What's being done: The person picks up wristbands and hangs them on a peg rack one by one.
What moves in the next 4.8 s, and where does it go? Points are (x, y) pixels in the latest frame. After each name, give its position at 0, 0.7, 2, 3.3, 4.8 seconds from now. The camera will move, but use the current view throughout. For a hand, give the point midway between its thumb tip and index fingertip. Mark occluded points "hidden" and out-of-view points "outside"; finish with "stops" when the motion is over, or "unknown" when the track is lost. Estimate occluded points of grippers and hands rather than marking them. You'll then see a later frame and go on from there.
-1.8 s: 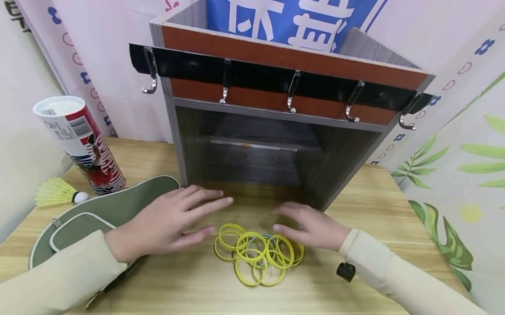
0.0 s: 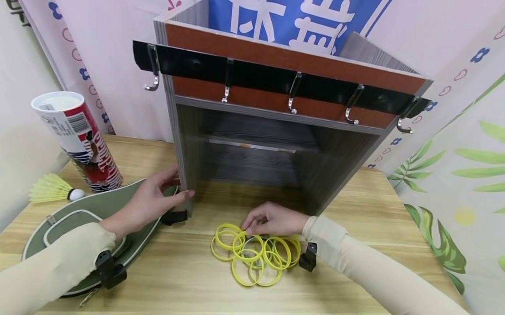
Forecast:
yellow wristband: (249, 247) (251, 243) (203, 191) (152, 110) (151, 109)
right hand: (238, 232) (244, 230) (214, 180) (178, 123) (201, 168)

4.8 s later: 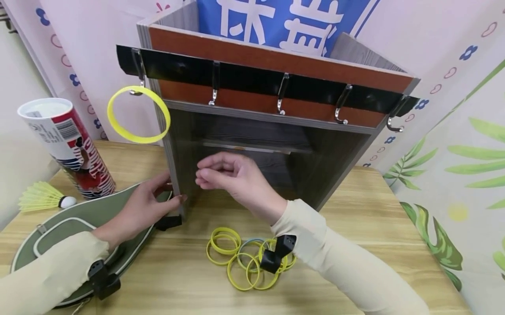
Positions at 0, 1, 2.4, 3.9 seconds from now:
yellow wristband: (243, 271) (243, 271) (236, 262) (213, 140)
right hand: (193, 172) (230, 250) (234, 247) (232, 142)

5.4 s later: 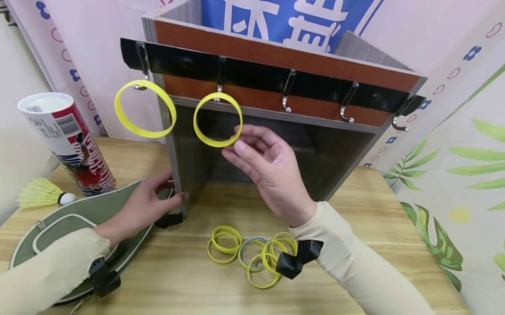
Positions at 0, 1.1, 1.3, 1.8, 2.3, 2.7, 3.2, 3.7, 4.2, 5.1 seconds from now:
yellow wristband: (275, 257) (275, 257) (275, 257) (275, 257) (275, 256) (275, 256) (278, 255) (275, 249) (269, 218) (281, 144)
right hand: (230, 139) (261, 213) (267, 227) (268, 244) (266, 245) (269, 245) (275, 244) (273, 237) (271, 206) (290, 140)

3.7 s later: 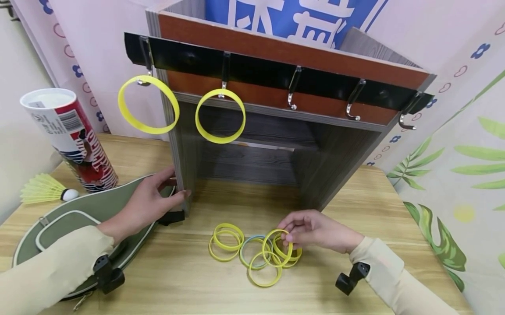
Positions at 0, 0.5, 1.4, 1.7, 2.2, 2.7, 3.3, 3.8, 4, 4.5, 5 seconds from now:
yellow wristband: (277, 248) (272, 217) (286, 142) (291, 125) (287, 120) (284, 125) stops
right hand: (276, 236) (274, 205) (295, 138) (301, 126) (296, 126) (291, 133) (282, 148) (261, 203) (255, 228) (252, 252) (253, 257)

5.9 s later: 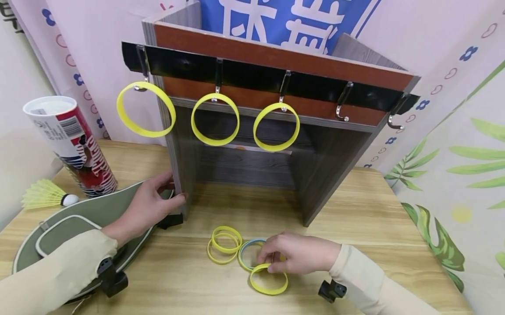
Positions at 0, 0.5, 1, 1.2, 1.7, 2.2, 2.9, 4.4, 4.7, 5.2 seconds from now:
yellow wristband: (269, 279) (268, 276) (267, 240) (273, 221) (309, 171) (333, 137) (326, 135) stops
right hand: (257, 269) (259, 264) (269, 228) (278, 211) (318, 166) (342, 141) (332, 143) (274, 229) (279, 235) (281, 238)

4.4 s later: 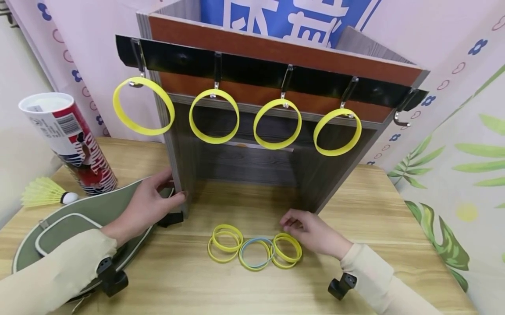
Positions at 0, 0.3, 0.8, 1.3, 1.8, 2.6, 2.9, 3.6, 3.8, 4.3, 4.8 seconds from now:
yellow wristband: (287, 248) (287, 248) (288, 249) (288, 245) (287, 245) (297, 235) (310, 222) (384, 159) (403, 146) (391, 141) (387, 141)
right hand: (276, 228) (280, 234) (283, 237) (284, 231) (283, 232) (294, 223) (311, 208) (396, 148) (415, 136) (399, 138) (392, 142)

